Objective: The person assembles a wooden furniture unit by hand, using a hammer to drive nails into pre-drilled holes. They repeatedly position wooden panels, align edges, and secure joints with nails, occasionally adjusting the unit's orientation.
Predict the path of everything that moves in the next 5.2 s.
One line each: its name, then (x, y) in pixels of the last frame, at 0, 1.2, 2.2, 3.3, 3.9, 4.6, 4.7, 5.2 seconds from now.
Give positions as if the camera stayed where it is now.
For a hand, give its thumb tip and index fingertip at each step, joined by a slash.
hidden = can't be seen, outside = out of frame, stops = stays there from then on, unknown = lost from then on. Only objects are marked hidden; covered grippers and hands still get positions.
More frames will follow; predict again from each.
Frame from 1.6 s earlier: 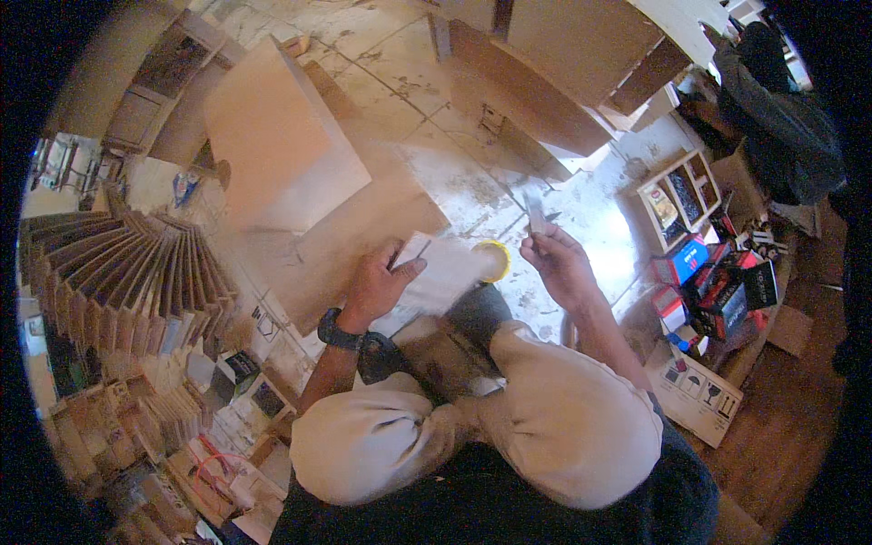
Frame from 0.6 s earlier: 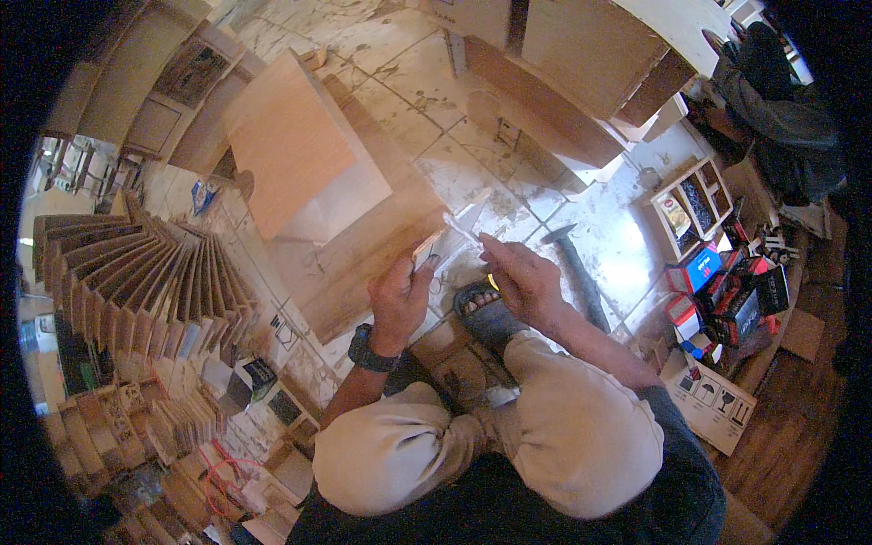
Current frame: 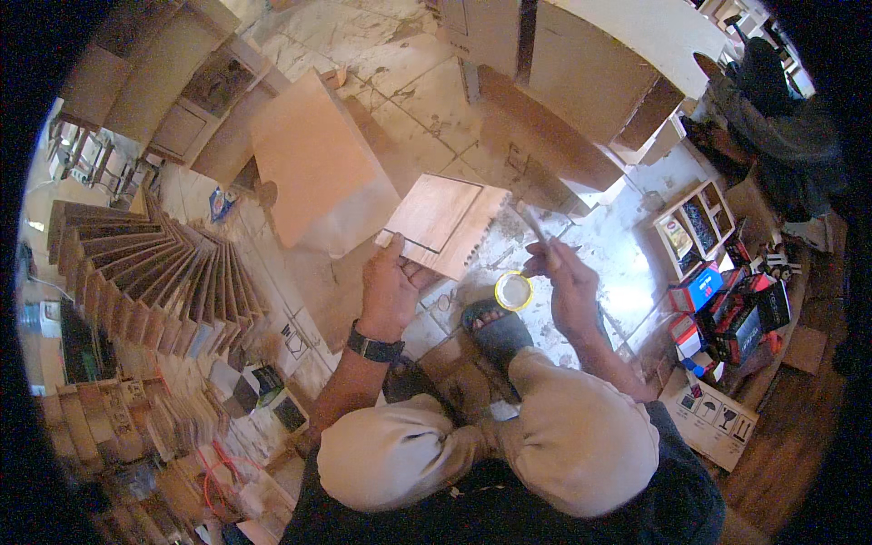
small wooden panel with black outline: (444, 225) (443, 217) (405, 258) (342, 228) (347, 224) (371, 202) (367, 197) (374, 199)
thin glue spreader stick: (533, 226) (475, 246) hidden hidden hidden hidden hidden hidden
left hand: (399, 236)/(411, 229) (393, 245)/(409, 235) (380, 282)/(378, 270) (350, 262)/(316, 243) (331, 268)/(287, 253) (364, 214)/(362, 177) (369, 205)/(375, 169) (375, 196)/(387, 170)
right hand: (552, 253)/(536, 240) (489, 285)/(484, 260) (520, 297)/(527, 284) (411, 205)/(407, 196) (409, 205)/(406, 201) (410, 205)/(400, 200) (399, 195)/(398, 203) (399, 193)/(402, 199)

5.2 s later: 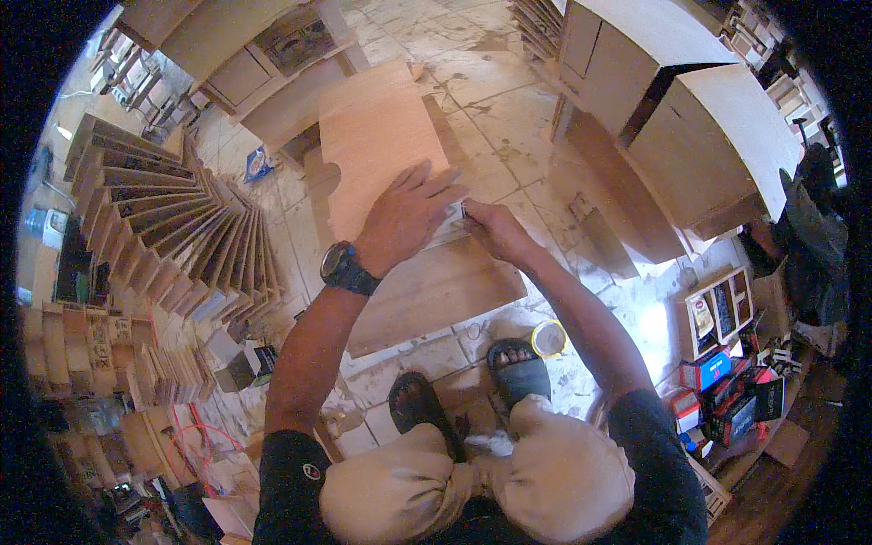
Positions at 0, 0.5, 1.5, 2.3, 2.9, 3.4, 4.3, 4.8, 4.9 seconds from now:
small wooden panel with black outline: (452, 222) (465, 218) (425, 267) stops
hammer: hidden hidden (608, 304) (484, 201) (480, 201) (477, 199) (492, 201) (473, 229) (458, 232)
left hand: (443, 214)/(462, 191) (442, 211)/(462, 182) (438, 204)/(449, 154) (440, 204)/(442, 147) (300, 274)/(280, 252) (329, 262)/(314, 249) (312, 308)/(308, 304) (368, 263)/(365, 263) (362, 265)/(357, 268)
right hand: (462, 215)/(462, 220) (462, 223)/(457, 204) (598, 342)/(612, 325) (512, 252)/(511, 209) (503, 253)/(489, 212) (498, 251)/(492, 207) (530, 245)/(522, 195) (511, 278)/(509, 259) (496, 287)/(496, 280)

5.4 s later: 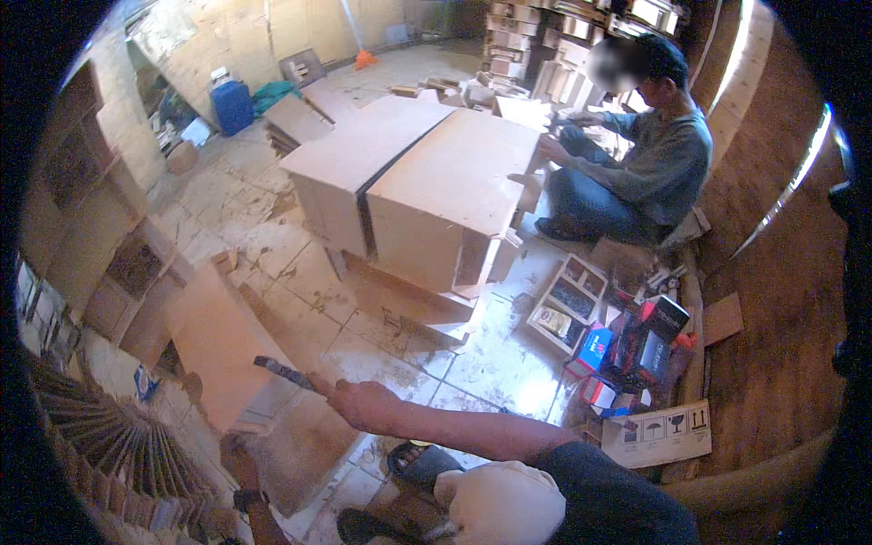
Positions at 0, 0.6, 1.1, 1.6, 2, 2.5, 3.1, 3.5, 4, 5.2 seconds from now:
hammer: (289, 373) (304, 367) (331, 347) (305, 353) (300, 365) (303, 319) (295, 321) (300, 334) (301, 335) (382, 413)
left hand: (239, 443)/(233, 433) (259, 360)/(258, 353) (277, 362)/(276, 356) (281, 364)/(280, 355) (280, 364)/(278, 356) (277, 373)/(273, 350) (276, 372)/(268, 345) (280, 369)/(268, 343) (285, 364)/(267, 337) (269, 440)/(266, 438)
right hand: (340, 405)/(313, 373) (343, 397)/(325, 365) (350, 384)/(346, 343) (343, 394)/(328, 352) (346, 398)/(324, 360) (299, 347)/(301, 336) (296, 350)/(296, 336) (341, 373)/(330, 337) (338, 371)/(325, 329) (411, 427)/(403, 435)

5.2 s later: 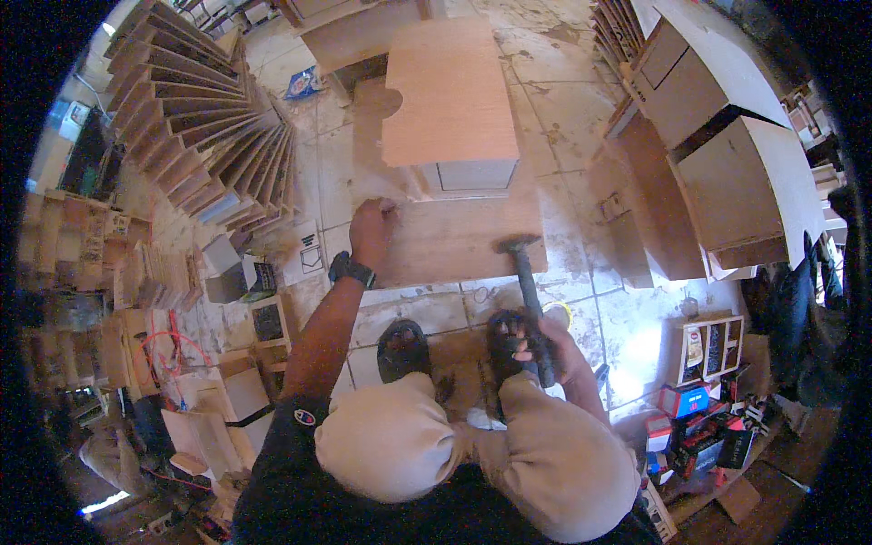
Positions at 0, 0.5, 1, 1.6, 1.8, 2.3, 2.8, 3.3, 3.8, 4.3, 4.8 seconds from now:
hammer: (527, 283) (545, 268) (495, 183) (493, 185) (481, 171) (499, 175) (500, 177) (470, 135) (479, 142) (462, 173) (520, 226)
left hand: (393, 214)/(391, 209) (399, 205)/(399, 197) (428, 164)/(434, 144) (438, 154)/(431, 138) (437, 154)/(430, 138) (419, 175)/(418, 155) (426, 166)/(431, 165) (428, 166)/(435, 165) (428, 166)/(436, 167) (429, 163)/(434, 165) (420, 196)/(418, 180)
right hand: (540, 319)/(523, 318) (537, 321)/(539, 307) (505, 247)/(515, 215) (505, 252)/(515, 220) (501, 248)/(513, 206) (511, 244)/(523, 206) (515, 245)/(523, 211) (500, 229)/(510, 180) (494, 237)/(508, 187) (494, 239)/(499, 193) (530, 292)/(539, 258)

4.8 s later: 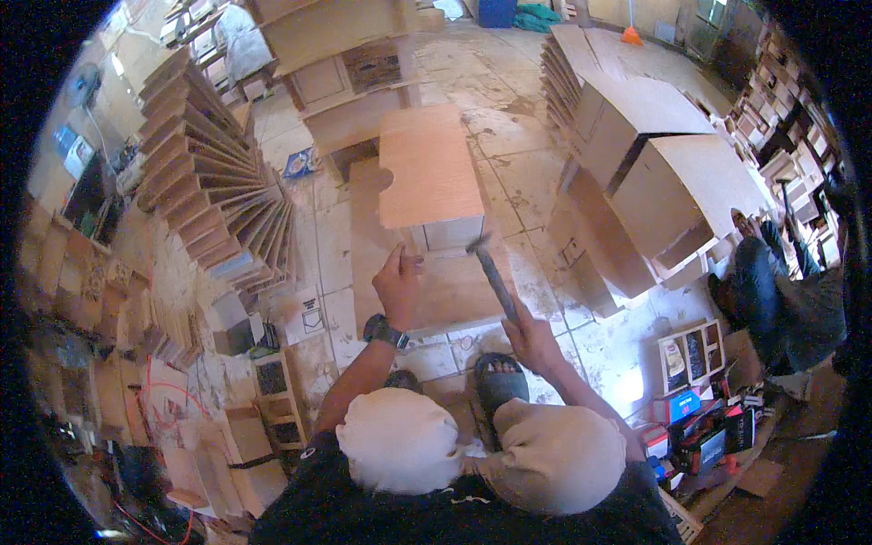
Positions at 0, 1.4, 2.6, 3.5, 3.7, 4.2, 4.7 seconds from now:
small wooden panel with black outline: (447, 234) (433, 259) stops
hammer: (492, 274) (491, 320) (454, 253) (442, 252) (437, 244) (455, 242) (451, 242)
left hand: (409, 256)/(406, 243) (394, 213)/(396, 211) (389, 263)/(389, 254) (398, 239)/(394, 225) (403, 238)/(398, 223) (402, 242)/(389, 223) (412, 249)/(404, 234)
right hand: (507, 327)/(511, 298) (499, 361)/(505, 342) (479, 307)/(480, 273) (463, 303)/(467, 268) (463, 297)/(465, 261) (475, 294)/(479, 258) (474, 297)/(477, 258)

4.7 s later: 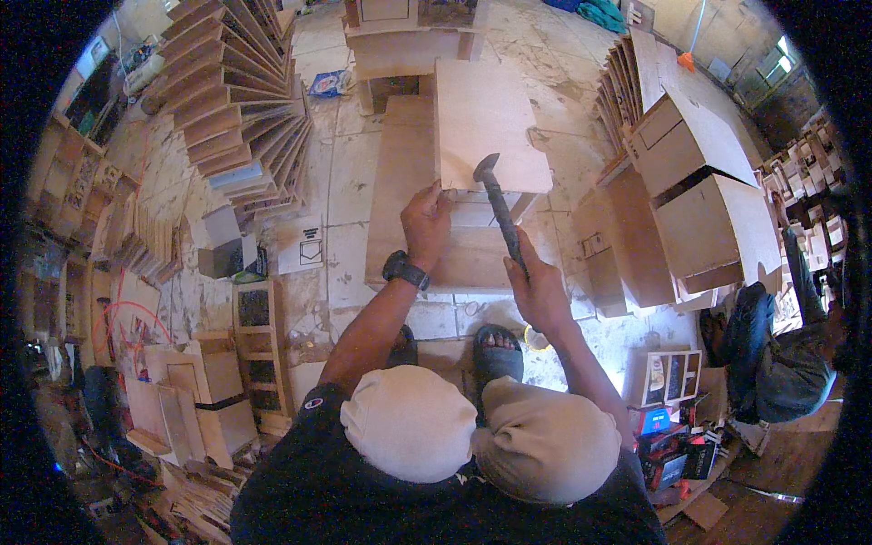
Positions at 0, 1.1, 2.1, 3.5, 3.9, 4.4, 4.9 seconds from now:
hammer: (499, 204) (489, 206) (479, 200) (512, 296) (515, 288) (540, 217) (543, 214)
left hand: (446, 199)/(441, 182) (447, 192)/(446, 183) (448, 197)/(447, 169) (406, 224)/(402, 225) (399, 221)/(395, 215) (476, 182)/(485, 173) (495, 192)/(506, 168)
right hand: (509, 267)/(520, 228) (503, 265)/(509, 228) (499, 263)/(505, 223) (513, 341)/(519, 318) (516, 335)/(524, 309) (541, 275)/(557, 242) (543, 276)/(560, 240)

